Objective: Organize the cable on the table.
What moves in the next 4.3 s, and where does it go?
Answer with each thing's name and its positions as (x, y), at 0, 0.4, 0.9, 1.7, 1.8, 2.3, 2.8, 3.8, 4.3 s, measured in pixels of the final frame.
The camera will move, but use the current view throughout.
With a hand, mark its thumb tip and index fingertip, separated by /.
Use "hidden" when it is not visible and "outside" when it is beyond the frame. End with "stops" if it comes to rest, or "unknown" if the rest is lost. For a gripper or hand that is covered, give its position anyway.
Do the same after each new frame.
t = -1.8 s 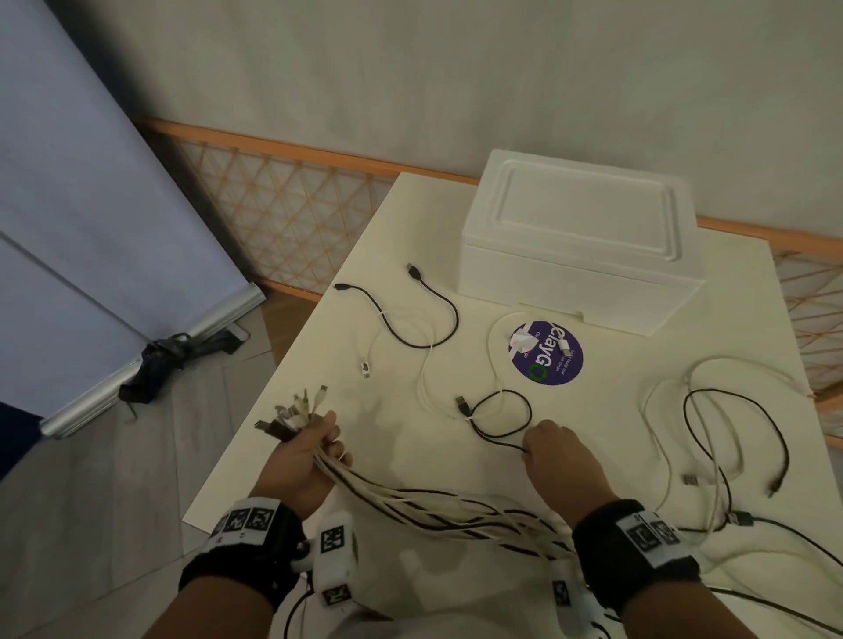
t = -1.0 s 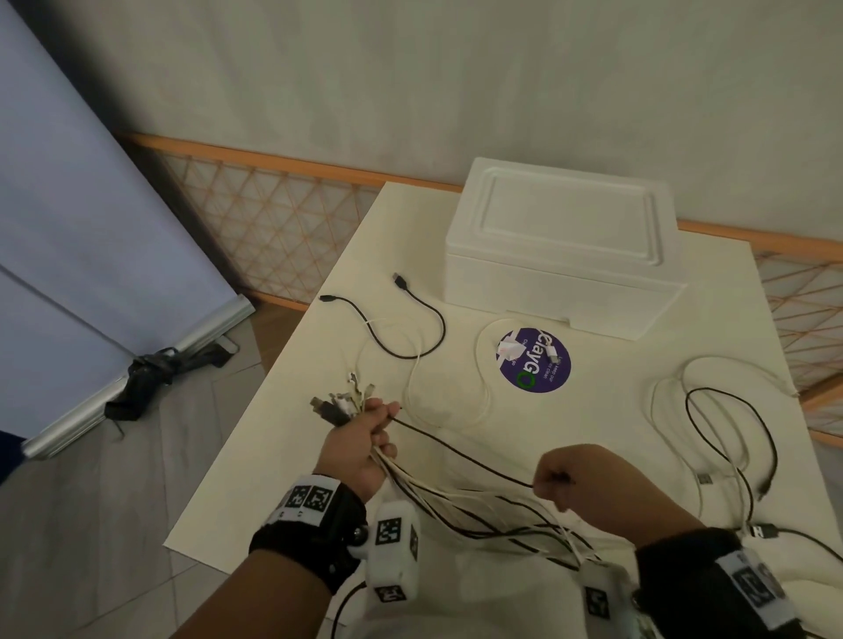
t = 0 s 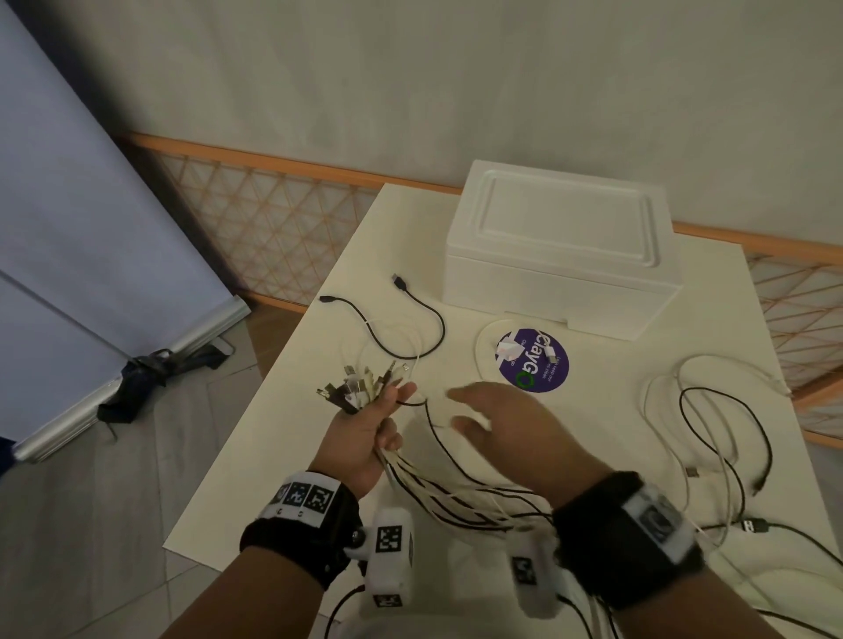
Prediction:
bundle of black and white cables: (435, 501) (413, 500) (410, 497) (362, 484) (357, 487) (341, 470) (372, 479) (365, 447) (346, 444)
black USB cable: (445, 451) (390, 428) (381, 394) hidden hidden hidden hidden hidden hidden
white USB cable: (419, 369) (419, 369) (419, 369) (419, 369) (419, 369) (367, 389) (350, 374) (436, 424) (414, 427)
left hand: (394, 390)/(403, 382) (384, 406)/(393, 389) (381, 409)/(372, 418) (298, 390)/(290, 400) (303, 389)/(289, 402) (310, 375)/(314, 397) (368, 385)/(379, 395) (340, 350)/(347, 359) (338, 366)/(363, 365)
right hand: (450, 415)/(441, 387) (394, 432)/(395, 437) (379, 419)/(380, 419) (467, 427)/(451, 402) (464, 417)/(449, 395) (418, 400)/(420, 399) (362, 441)/(396, 449) (350, 404)/(363, 389) (339, 382)/(339, 376)

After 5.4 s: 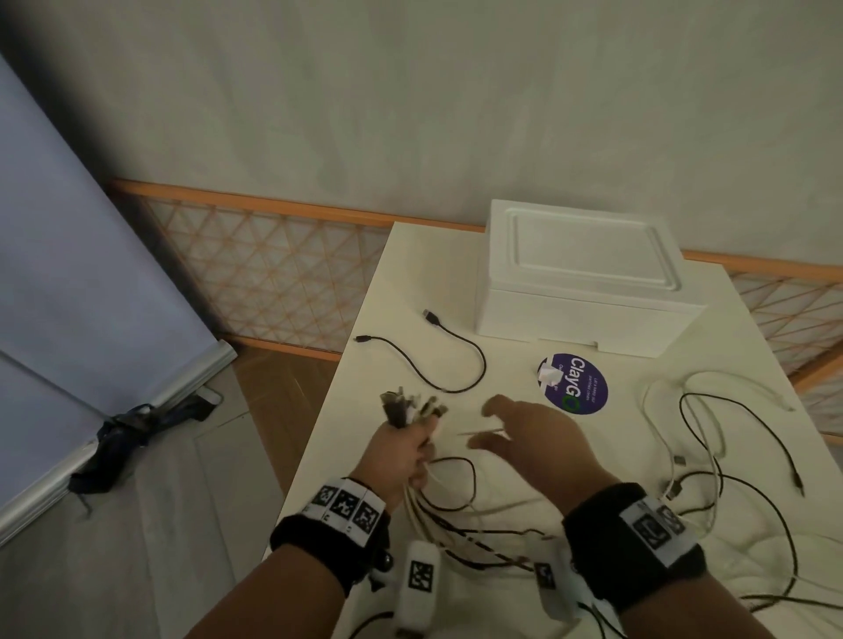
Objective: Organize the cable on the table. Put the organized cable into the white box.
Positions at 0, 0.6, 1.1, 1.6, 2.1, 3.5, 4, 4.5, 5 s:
bundle of black and white cables: (448, 534) (440, 521) (426, 462) (431, 475) (427, 491) (438, 499) (453, 498) (508, 456) (511, 430)
short black USB cable: (448, 390) (448, 390) (448, 390) (448, 390) (450, 411) (517, 424) (498, 453) hidden hidden
left hand: (434, 419)/(431, 433) (368, 399)/(374, 407) (312, 378)/(318, 405) (383, 387)/(381, 396) (365, 410)/(388, 421) (400, 400)/(407, 431) (407, 389)/(405, 428) (355, 339)/(367, 377) (460, 337)/(460, 372)
right hand: (467, 431)/(486, 416) (536, 417)/(551, 387) (511, 492)/(508, 477) (431, 429)/(427, 385) (453, 407)/(452, 411) (474, 508)/(468, 465) (488, 514)/(487, 497) (645, 454)/(648, 427) (492, 459)/(491, 475)

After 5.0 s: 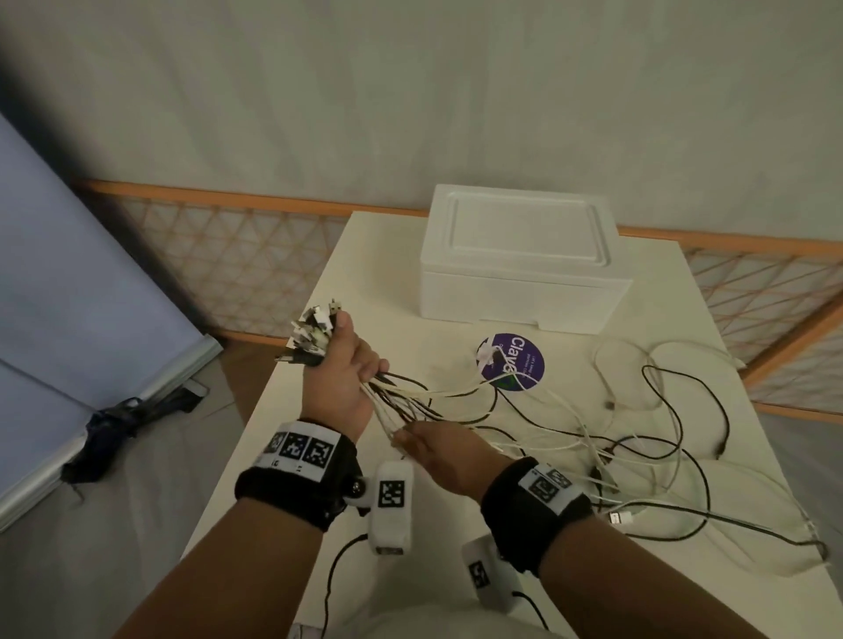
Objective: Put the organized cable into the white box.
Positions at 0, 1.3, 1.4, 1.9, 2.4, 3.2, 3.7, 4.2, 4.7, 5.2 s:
bundle of black and white cables: (408, 402) (424, 414) (431, 430) (416, 386) (443, 377) (469, 335) (426, 289) (447, 277) (486, 250) (467, 225)
left hand: (346, 313)/(350, 347) (243, 315)/(257, 352) (261, 324)/(271, 360) (349, 298)/(350, 330) (451, 406)/(448, 316) (378, 282)/(360, 305) (348, 230)/(354, 243) (388, 214)/(368, 242) (446, 211)/(422, 239) (431, 190)/(413, 212)
right hand: (396, 431)/(403, 447) (562, 463)/(560, 451) (558, 481)/(550, 438) (431, 412)/(450, 416) (442, 381)/(460, 380) (578, 467)/(588, 407) (497, 412)/(500, 414) (507, 313)/(508, 290) (522, 305)/(513, 299) (471, 336)/(465, 331)

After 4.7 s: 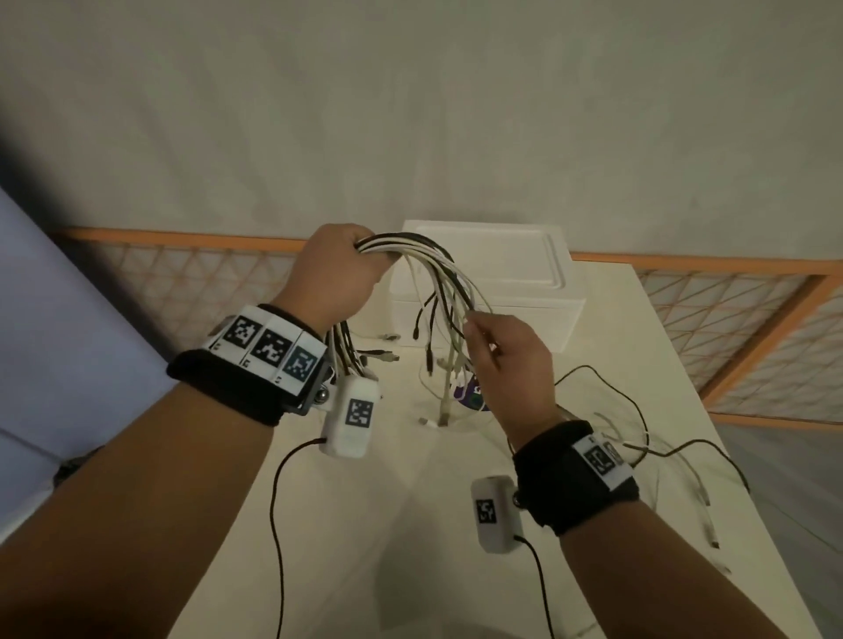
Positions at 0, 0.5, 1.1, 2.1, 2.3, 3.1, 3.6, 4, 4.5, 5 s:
bundle of black and white cables: (437, 277) (420, 255) (406, 243) (398, 250) (397, 247) (427, 295) (432, 404) (441, 385) (416, 361) (426, 346)
left hand: (399, 244)/(378, 269) (382, 226)/(366, 245) (374, 178)/(353, 205) (333, 210)/(326, 221) (327, 183)/(320, 199) (415, 296)/(412, 310) (428, 394)/(434, 303) (430, 408)/(435, 378) (336, 323)/(322, 344) (362, 324)/(343, 346)
right hand: (473, 324)/(466, 319) (432, 356)/(428, 352) (471, 282)/(461, 275) (513, 374)/(514, 362) (524, 371)/(527, 368) (407, 321)/(401, 289) (420, 344)/(424, 344) (434, 401)/(437, 400) (533, 431)/(541, 428) (497, 401)/(506, 329)

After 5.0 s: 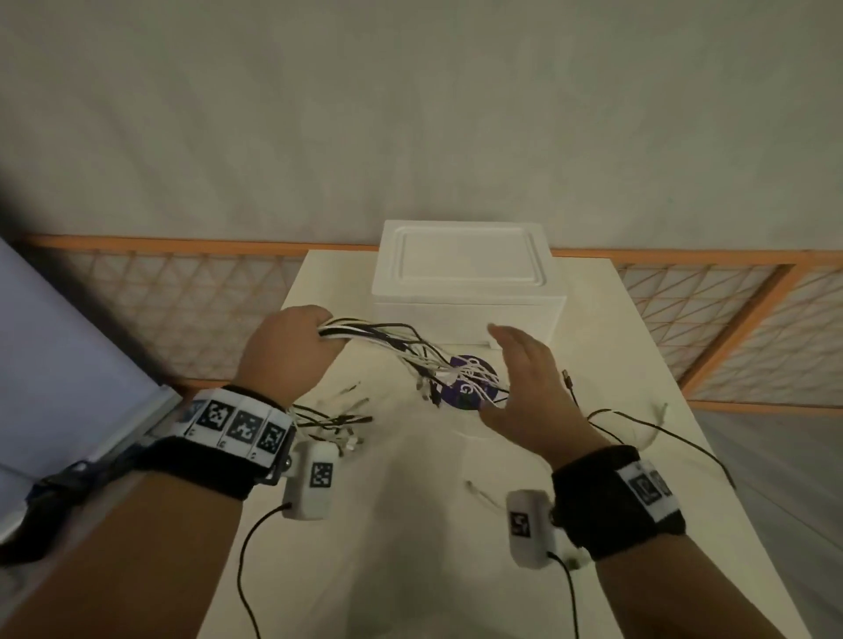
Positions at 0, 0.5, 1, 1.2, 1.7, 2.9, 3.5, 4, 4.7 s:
bundle of black and white cables: (408, 349) (425, 368) (419, 367) (419, 367) (383, 358) (383, 456) (319, 414) (345, 408) (396, 408)
left hand: (342, 328)/(323, 352) (369, 348)/(347, 368) (369, 352)/(350, 369) (408, 367)/(408, 377) (399, 384)/(361, 341) (311, 377)/(311, 395) (258, 347)/(286, 357) (304, 361)/(311, 383) (280, 356)/(280, 372)
right hand: (482, 402)/(489, 329) (561, 423)/(543, 409) (550, 373)/(549, 357) (411, 375)/(389, 317) (409, 356)/(411, 365) (423, 507)/(458, 496) (339, 431)/(346, 437) (367, 429)/(363, 426) (489, 438)/(486, 407)

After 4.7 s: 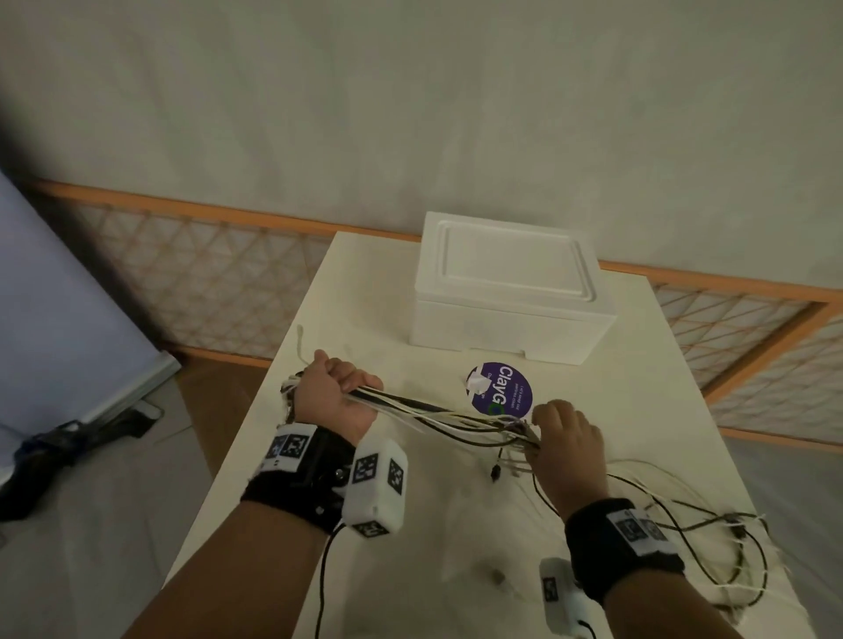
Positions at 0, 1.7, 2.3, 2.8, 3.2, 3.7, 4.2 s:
bundle of black and white cables: (441, 419) (458, 393) (428, 387) (414, 466) (417, 465) (390, 456) (394, 465)
left hand: (323, 351)/(328, 370) (284, 274)/(284, 293) (409, 327)/(412, 339) (379, 350)/(380, 376) (451, 407)/(439, 420) (405, 391)/(409, 408) (423, 398)/(416, 399)
right hand: (530, 457)/(531, 426) (654, 477)/(686, 421) (425, 409)/(440, 411) (439, 536)/(436, 462) (393, 284)/(364, 308) (326, 350)/(341, 366) (346, 301)/(370, 337)

